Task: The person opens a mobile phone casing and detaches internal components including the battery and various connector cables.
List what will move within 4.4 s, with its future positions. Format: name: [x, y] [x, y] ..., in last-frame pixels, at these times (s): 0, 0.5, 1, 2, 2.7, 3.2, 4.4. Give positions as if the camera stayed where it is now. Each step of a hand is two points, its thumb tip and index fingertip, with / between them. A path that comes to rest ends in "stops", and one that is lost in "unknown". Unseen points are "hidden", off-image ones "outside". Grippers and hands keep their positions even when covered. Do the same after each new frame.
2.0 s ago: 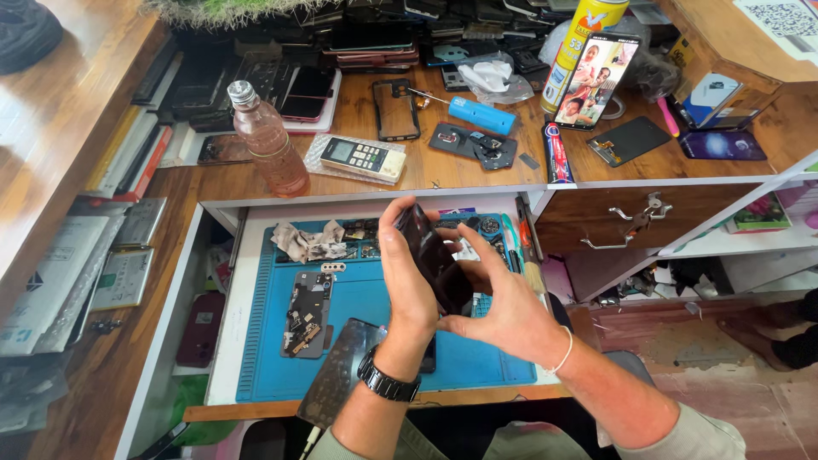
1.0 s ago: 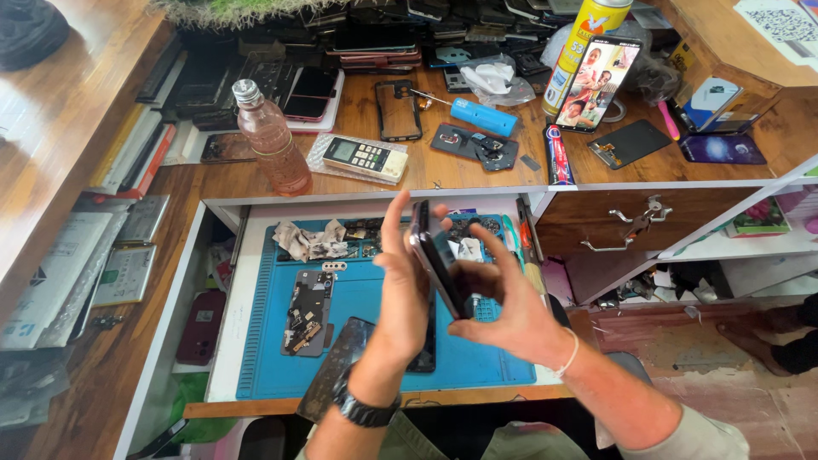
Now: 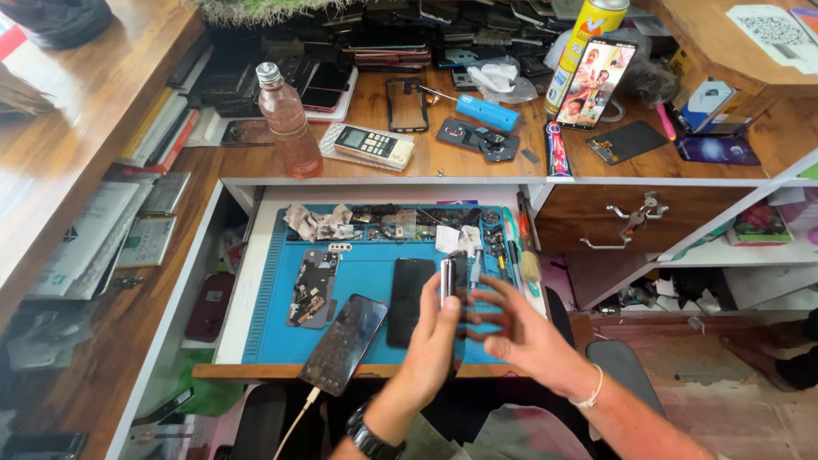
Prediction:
purple phone body with battery: [447, 300] [458, 312] [443, 311] [462, 318] [472, 305] [440, 289] [440, 296]
black phone display assembly: [458, 300] [466, 305] [479, 298] [485, 305] [489, 296] [499, 288] [499, 286]
left hand: [454, 297]/[456, 268] [478, 312]/[456, 278] [473, 316]/[441, 275] [498, 339]/[469, 289] [511, 357]/[475, 286] [439, 321]/[463, 269] [451, 333]/[449, 257]
right hand: [484, 343]/[479, 275] [474, 367]/[472, 291] [485, 367]/[486, 292] [485, 378]/[486, 292] [485, 373]/[498, 281] [502, 358]/[508, 286] [505, 355]/[506, 286]

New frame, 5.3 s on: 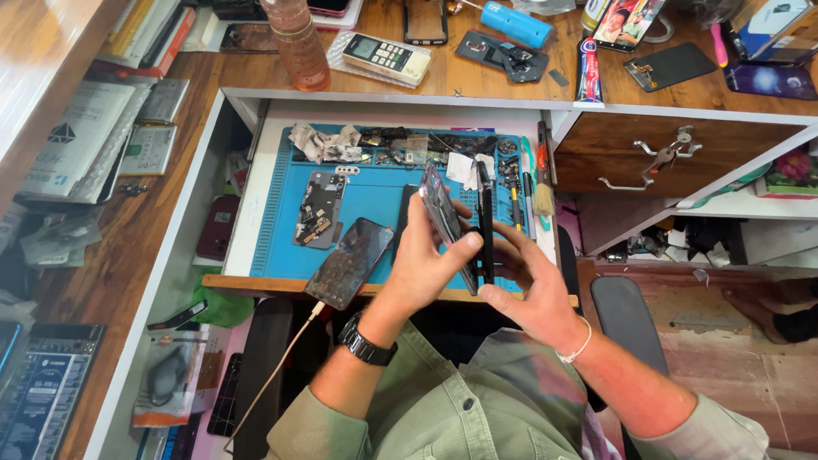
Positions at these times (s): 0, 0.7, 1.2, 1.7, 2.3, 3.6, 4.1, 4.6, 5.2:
purple phone body with battery: [446, 227] [465, 222] [463, 242] [460, 254] [451, 265] [446, 249] [449, 252] [456, 254] [461, 256]
black phone display assembly: [486, 225] [477, 222] [476, 228] [482, 222] [470, 209] [438, 168] [440, 169] [448, 174] [455, 171]
left hand: [478, 238]/[449, 197] [499, 246]/[429, 181] [484, 242]/[454, 174] [476, 233]/[454, 192] [467, 222]/[441, 206] [410, 155]/[464, 158] [432, 153]/[455, 170] [436, 154]/[462, 180] [446, 151]/[470, 179]
right hand: [482, 293]/[493, 224] [476, 299]/[484, 227] [487, 295]/[486, 225] [498, 284]/[491, 221] [479, 274]/[486, 207] [477, 247]/[474, 238] [469, 267]/[466, 252] [476, 269]/[474, 258] [478, 271]/[477, 259]

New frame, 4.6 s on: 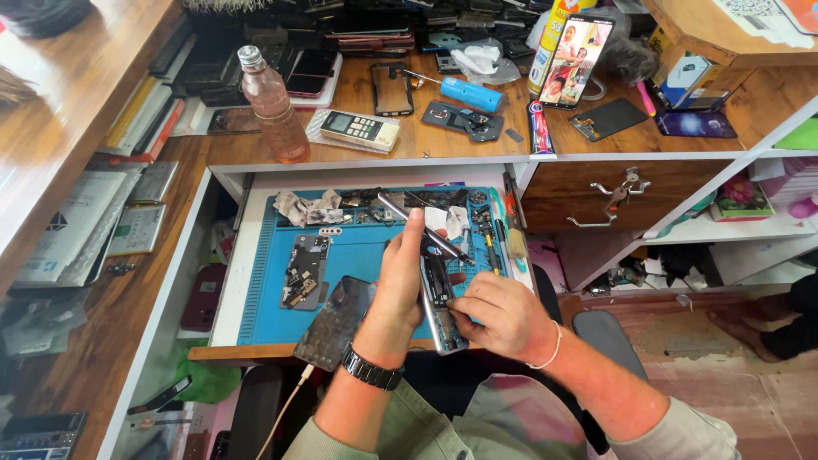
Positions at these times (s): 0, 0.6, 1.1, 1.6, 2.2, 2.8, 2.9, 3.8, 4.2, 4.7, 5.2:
purple phone body with battery: [440, 302] [444, 303] [449, 291] [450, 295] [449, 291] [456, 296] [455, 295] [454, 302] [456, 302] [456, 304] [444, 291]
black phone display assembly: [426, 229] [431, 225] [432, 218] [434, 217] [430, 222] [440, 222] [439, 221] [442, 234] [444, 233] [442, 233] [421, 223]
left hand: [413, 212]/[440, 232] [421, 209]/[446, 231] [413, 202]/[452, 221] [418, 202]/[456, 221] [412, 204]/[452, 217] [425, 204]/[458, 223] [426, 205]/[458, 222] [426, 214]/[457, 231] [430, 214]/[457, 236] [427, 214]/[455, 232] [404, 208]/[438, 223]
right hand: [460, 315]/[455, 304] [461, 316]/[459, 305] [470, 293]/[466, 284] [463, 297]/[460, 286] [477, 287]/[474, 279] [470, 304]/[460, 289] [471, 305]/[460, 291] [467, 311]/[463, 305] [468, 313]/[464, 306] [468, 309]/[467, 303] [459, 305]/[466, 292]

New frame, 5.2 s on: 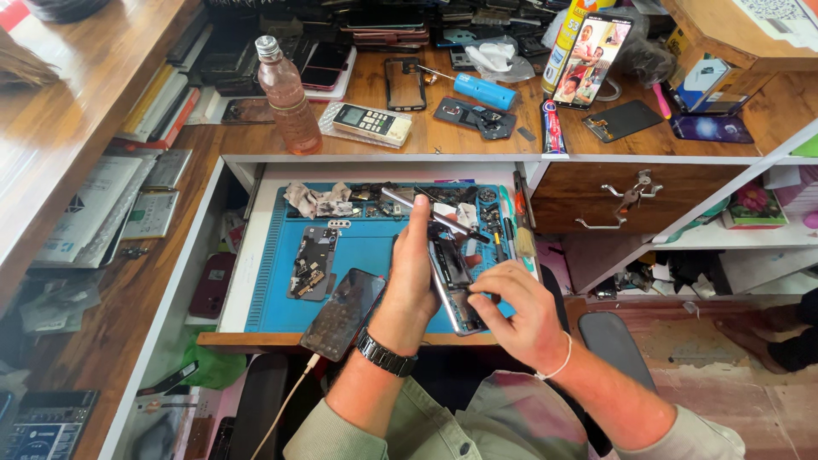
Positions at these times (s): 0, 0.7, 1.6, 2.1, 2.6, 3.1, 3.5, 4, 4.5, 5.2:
purple phone body with battery: [455, 284] [451, 273] [502, 251] [512, 269] [511, 258] [503, 255] [500, 247] [492, 257] [459, 254] [467, 239]
black phone display assembly: [435, 215] [413, 209] [391, 199] [419, 216] [448, 239] [435, 249] [457, 268] [459, 265] [454, 265] [459, 240]
left hand: [418, 198]/[451, 215] [390, 200]/[429, 203] [367, 199]/[377, 191] [418, 223]/[400, 198] [444, 260]/[431, 214] [424, 231]/[425, 228] [443, 237]/[447, 238] [425, 238]/[457, 239] [439, 235]/[465, 234] [469, 234]/[443, 212]
right hand: [470, 297]/[478, 285] [458, 325]/[471, 278] [538, 256]/[513, 224] [550, 227]/[488, 239] [551, 221]/[496, 222] [527, 225]/[485, 227] [515, 227]/[489, 231] [486, 246]/[486, 235] [454, 260]/[461, 238] [470, 267]/[470, 237]

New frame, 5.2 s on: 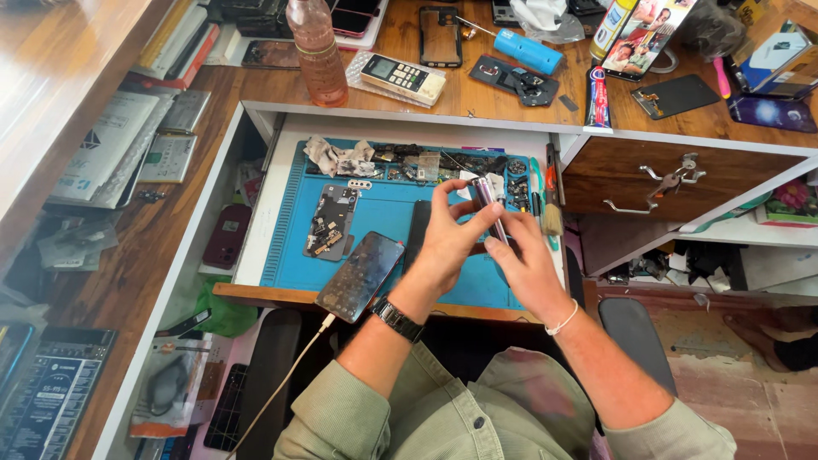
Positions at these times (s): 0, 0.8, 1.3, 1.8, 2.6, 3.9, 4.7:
purple phone body with battery: [491, 215] [188, 225] [141, 208] [130, 204] [127, 243] stops
black phone display assembly: [482, 215] [188, 225] [141, 208] [130, 204] [127, 243] stops
smartphone with charging cable: [360, 276] [360, 276] [360, 276] [360, 276] [360, 276] [360, 276] [344, 276]
black smartphone: [419, 238] [419, 238] [419, 238] [419, 238] [419, 238] [445, 256] [446, 258]
small thin metal pry tool: hidden [571, 217] [585, 224] [591, 215] [539, 257] hidden hidden
left hand: [494, 209]/[465, 183] [223, 205]/[192, 162] [165, 224]/[139, 191] [168, 220]/[111, 181] [236, 18]/[287, 11] [468, 234]/[440, 196] [447, 235]/[433, 217]
right hand: [490, 244]/[493, 212] [577, 222]/[592, 200] [578, 239]/[590, 210] [602, 223]/[611, 188] [546, 267]/[540, 250] outside outside

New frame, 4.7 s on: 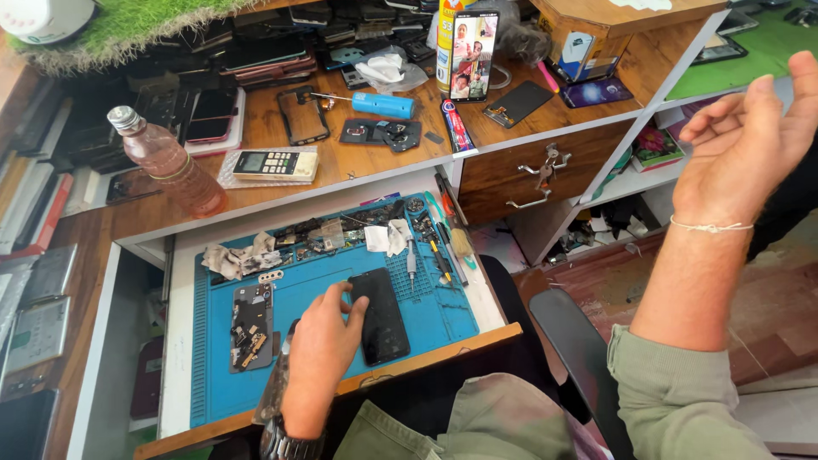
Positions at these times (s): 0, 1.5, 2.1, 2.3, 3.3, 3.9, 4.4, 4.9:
smartphone with charging cable: [284, 373] [297, 370] [313, 353] [310, 356] [316, 360] [316, 357] stops
left hand: [363, 300]/[347, 287] [332, 366]/[326, 329] [332, 366]/[307, 333] [330, 369]/[304, 335] [321, 362]/[296, 334] [329, 356]/[304, 326] [334, 365]/[309, 331] [335, 357]/[310, 330]
right hand: [762, 94]/[793, 64] [763, 98]/[773, 77] [649, 120]/[646, 109] [609, 116]/[603, 107] [313, 99]/[313, 96] unknown

